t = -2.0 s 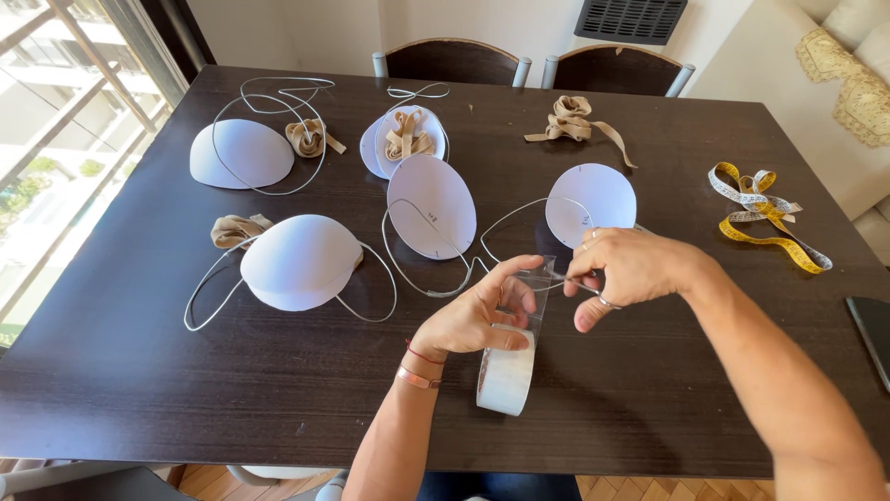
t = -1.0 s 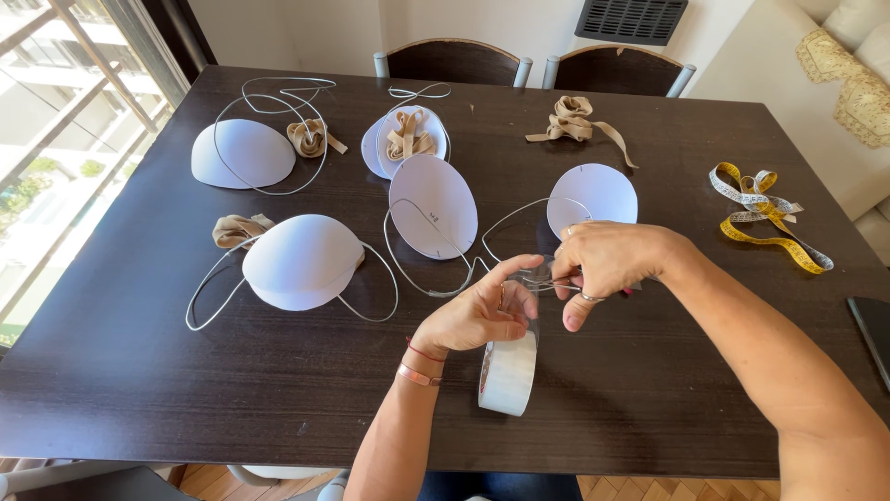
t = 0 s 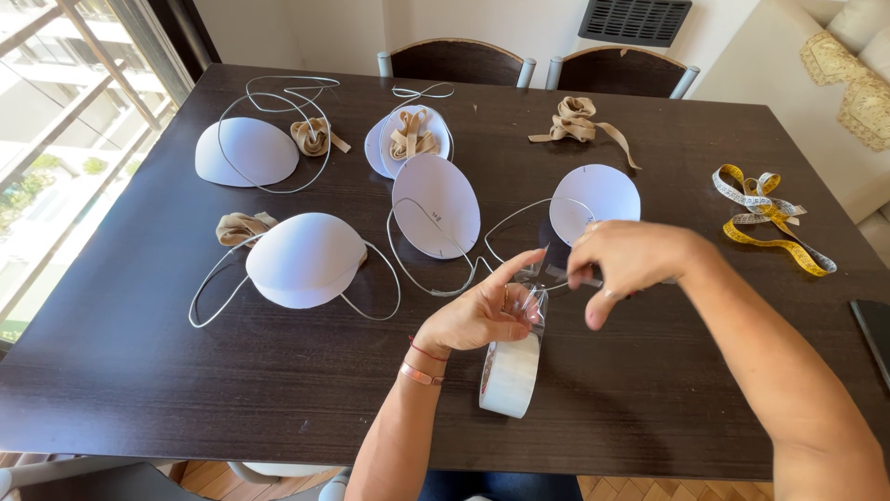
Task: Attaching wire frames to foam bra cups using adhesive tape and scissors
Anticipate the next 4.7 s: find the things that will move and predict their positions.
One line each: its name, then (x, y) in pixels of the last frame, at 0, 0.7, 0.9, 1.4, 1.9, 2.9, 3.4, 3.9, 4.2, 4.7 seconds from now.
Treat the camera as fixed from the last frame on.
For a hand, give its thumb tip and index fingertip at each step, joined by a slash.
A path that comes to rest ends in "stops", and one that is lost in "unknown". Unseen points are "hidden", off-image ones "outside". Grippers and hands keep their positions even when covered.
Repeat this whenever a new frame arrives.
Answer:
small metal scissors: (590, 281) (587, 239) (646, 204) (654, 234) (635, 247) (580, 286) (595, 289) (609, 297) (629, 310) (611, 274)
small piece of clear tape: (535, 264) (543, 262) (599, 230) (639, 240) (646, 232) hidden hidden hidden hidden hidden
left hand: (524, 339)/(542, 254) (526, 342)/(543, 253) (523, 338)/(526, 241) (522, 340)/(527, 247) (521, 342)/(529, 248) (525, 302)/(533, 247) (525, 292)/(537, 256) (540, 361)/(540, 261) (533, 333)/(529, 294) (544, 368)/(555, 271)
right hand: (585, 329)/(574, 288) (559, 260)/(564, 244) (613, 229)/(616, 212) (640, 255)/(648, 237) (616, 250)/(656, 232) (541, 306)/(543, 280) (552, 289)/(577, 280) (561, 280)/(600, 291) (570, 289)/(620, 305) (559, 265)/(606, 268)

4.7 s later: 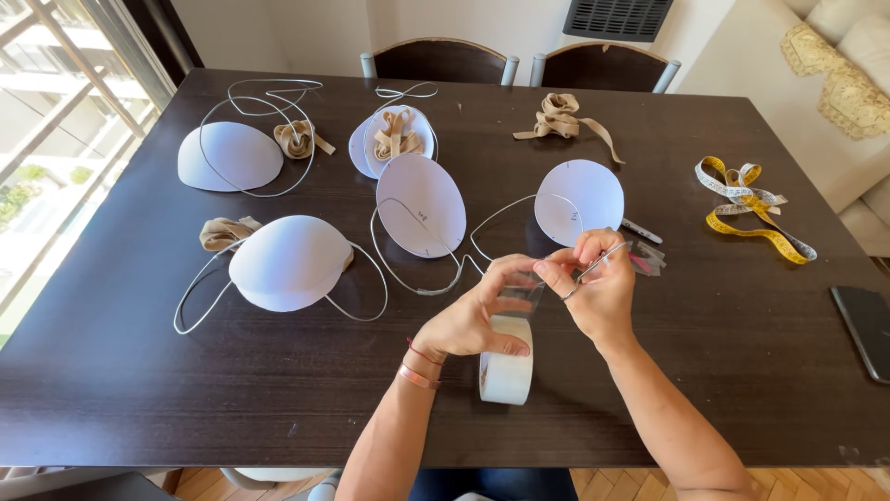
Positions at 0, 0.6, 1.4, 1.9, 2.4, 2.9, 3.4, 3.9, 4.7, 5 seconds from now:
roll of clear adhesive tape: (506, 360) (504, 372) (504, 372) (504, 374) (504, 374) (505, 372) (504, 371) (504, 371) (598, 313) (740, 278)
small metal scissors: (592, 267) (584, 292) (564, 284) (547, 285) (538, 285) (613, 327) (621, 315) (650, 302) (669, 310) (669, 310)
small piece of clear tape: hidden hidden hidden hidden (532, 271) (526, 247) (526, 247) (525, 244) (504, 241) (496, 240)
left hand: (529, 362)/(537, 266) (527, 344)/(537, 264) (528, 330)/(537, 263) (526, 328)/(538, 262) (528, 328)/(539, 260) (522, 323)/(524, 240) (522, 323)/(524, 240) (529, 328)/(523, 239) (500, 271)/(443, 218) (508, 284)/(494, 235)
right hand: (541, 260)/(587, 260) (569, 335)/(577, 294) (575, 323)/(603, 301) (557, 331)/(581, 301) (548, 329)/(570, 300) (614, 366)/(626, 321) (612, 344)/(631, 330) (651, 300)/(654, 293) (616, 317)/(656, 266) (722, 277)/(761, 233)

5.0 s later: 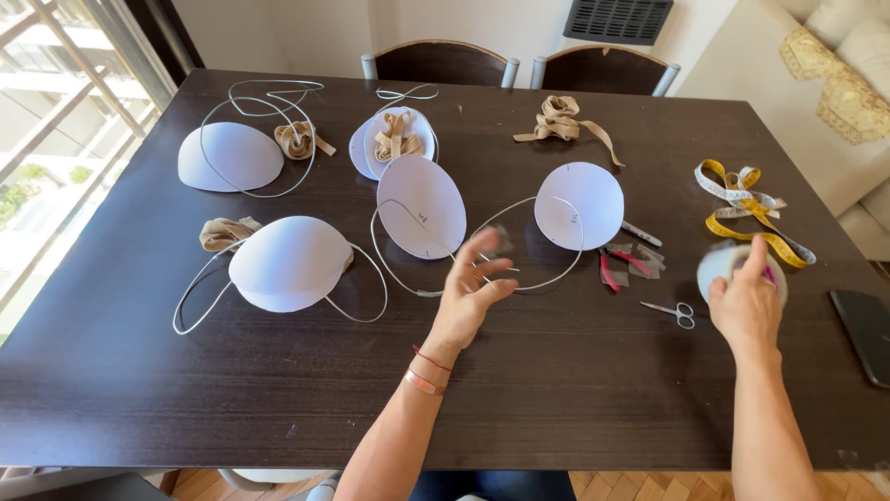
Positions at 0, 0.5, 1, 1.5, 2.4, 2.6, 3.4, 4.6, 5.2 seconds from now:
double-loop wire frame: (469, 256) (469, 256) (469, 256) (469, 256) (469, 256) (469, 256) (490, 237) (487, 252) (487, 256)
small piece of clear tape: (499, 239) (542, 266) (605, 241) (641, 226) (635, 228) stops
left hand: (511, 283)/(496, 235) (507, 288)/(539, 260) (521, 283)/(503, 233) (498, 266)/(477, 236) (399, 241)/(361, 216) (394, 241)/(363, 213) (487, 254)/(495, 251) (487, 268)/(491, 277) (503, 272)/(497, 270)
right hand: (723, 279)/(762, 236) (641, 263)/(648, 251) (594, 252)/(594, 251) (639, 222)/(648, 217) (579, 208)/(581, 205) (482, 259)/(480, 243) (500, 243)/(498, 237) (507, 278)/(504, 280) (508, 282)/(504, 282)

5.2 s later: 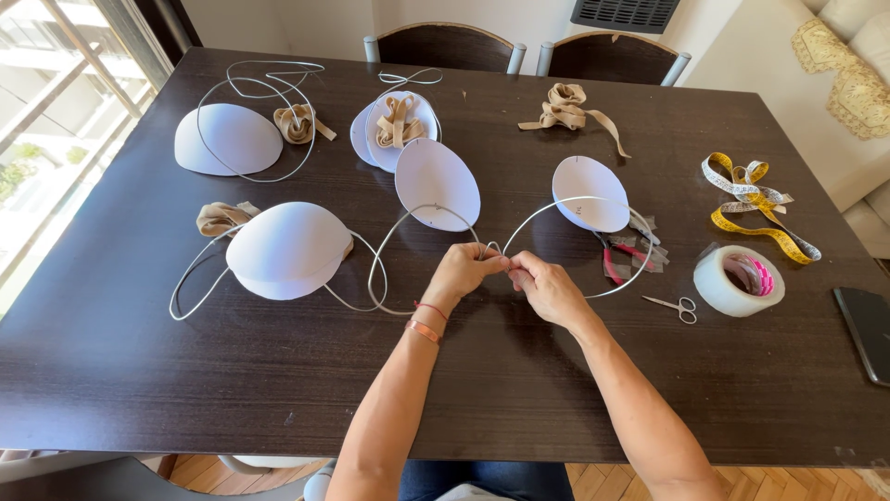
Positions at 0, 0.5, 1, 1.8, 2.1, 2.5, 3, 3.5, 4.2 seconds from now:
double-loop wire frame: (494, 248) (489, 247) (481, 244) (471, 236) (473, 236) (472, 237) (473, 237) stops
small piece of clear tape: (644, 223) (644, 223) (644, 223) (643, 221) (636, 219) hidden hidden hidden (690, 184)
left hand: (508, 265)/(502, 262) (503, 259)/(497, 258) (493, 255)/(488, 257) (487, 245)/(480, 251) (488, 245)/(481, 252) (489, 244)/(482, 251) (490, 244)/(482, 251) (491, 243)/(483, 250) (495, 249)/(487, 261)
right hand: (514, 274)/(509, 275) (526, 277)/(516, 277) (540, 257)/(533, 249) (632, 216)/(644, 216) (637, 213)/(639, 216) (632, 219)/(632, 216) (641, 215)/(639, 215) (636, 218)/(636, 215) (698, 183)/(704, 191)

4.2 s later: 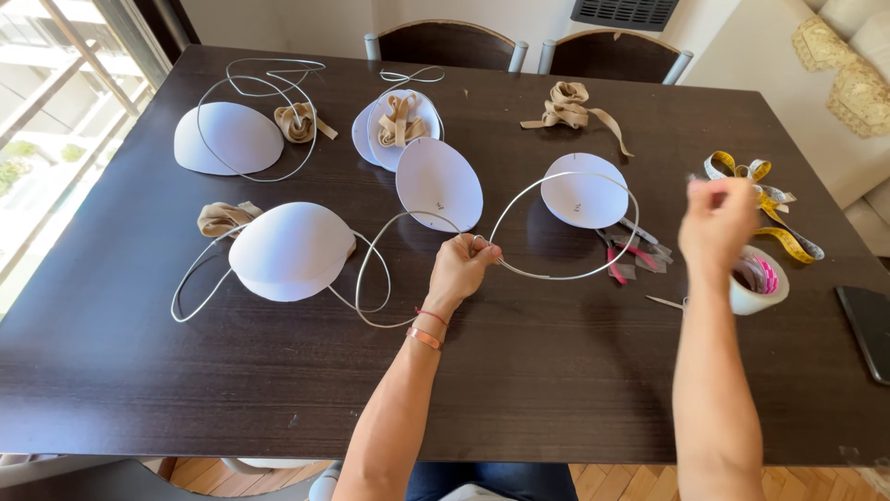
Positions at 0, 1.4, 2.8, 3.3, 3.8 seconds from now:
double-loop wire frame: (481, 242) (475, 244) (491, 250) (494, 255) (503, 265)
small piece of clear tape: (694, 184) (536, 276) (543, 297) (545, 304) (552, 321)
left hand: (498, 249)/(490, 261) (491, 252)/(486, 258) (507, 270)/(497, 266) (511, 277)/(505, 273) (501, 290)/(500, 270)
right hand: (702, 183)/(708, 191) (536, 272)/(557, 269) (540, 293)/(538, 266) (531, 281)/(537, 239) (516, 255)/(518, 250)

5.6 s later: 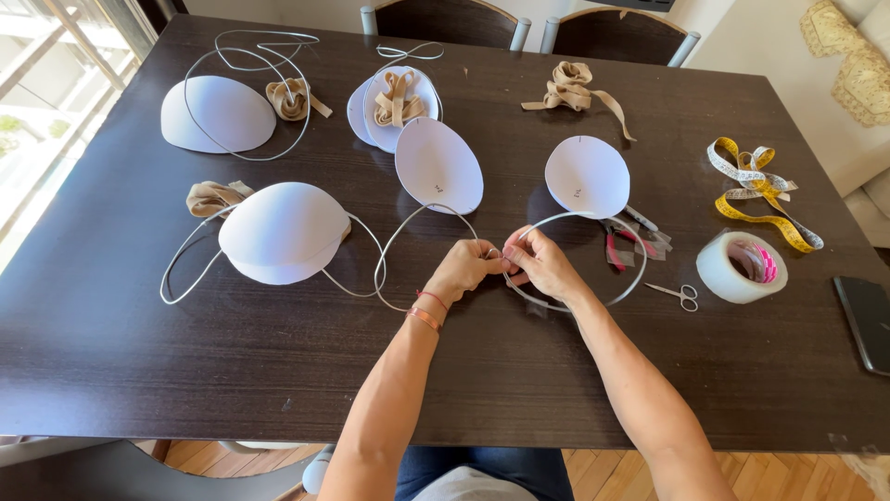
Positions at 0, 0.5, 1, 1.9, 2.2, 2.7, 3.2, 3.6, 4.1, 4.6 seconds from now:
double-loop wire frame: (496, 253) (479, 237) (483, 241) (486, 238) (488, 240) (474, 235) stops
small piece of clear tape: (537, 309) (534, 272) (533, 275) (525, 282) (525, 277) (526, 269) (526, 260) stops
small piece of clear tape: hidden (627, 261) (627, 261) (627, 261) (627, 261) (627, 261) (625, 259) (624, 258) (627, 258) (594, 254)
left hand: (511, 264)/(501, 264) (495, 245)/(487, 249) (494, 250)/(489, 253) (497, 250)/(491, 253) (499, 252)/(492, 255) (486, 244)/(481, 248) (487, 234)/(479, 238) stops
right hand: (505, 247)/(507, 243) (530, 276)/(530, 263) (526, 265)/(531, 271) (522, 279)/(523, 280) (515, 309)/(522, 298) (513, 291)/(518, 272) (652, 226)/(645, 224) (618, 250)/(633, 260) (628, 246)/(635, 249) (591, 256)/(596, 257)

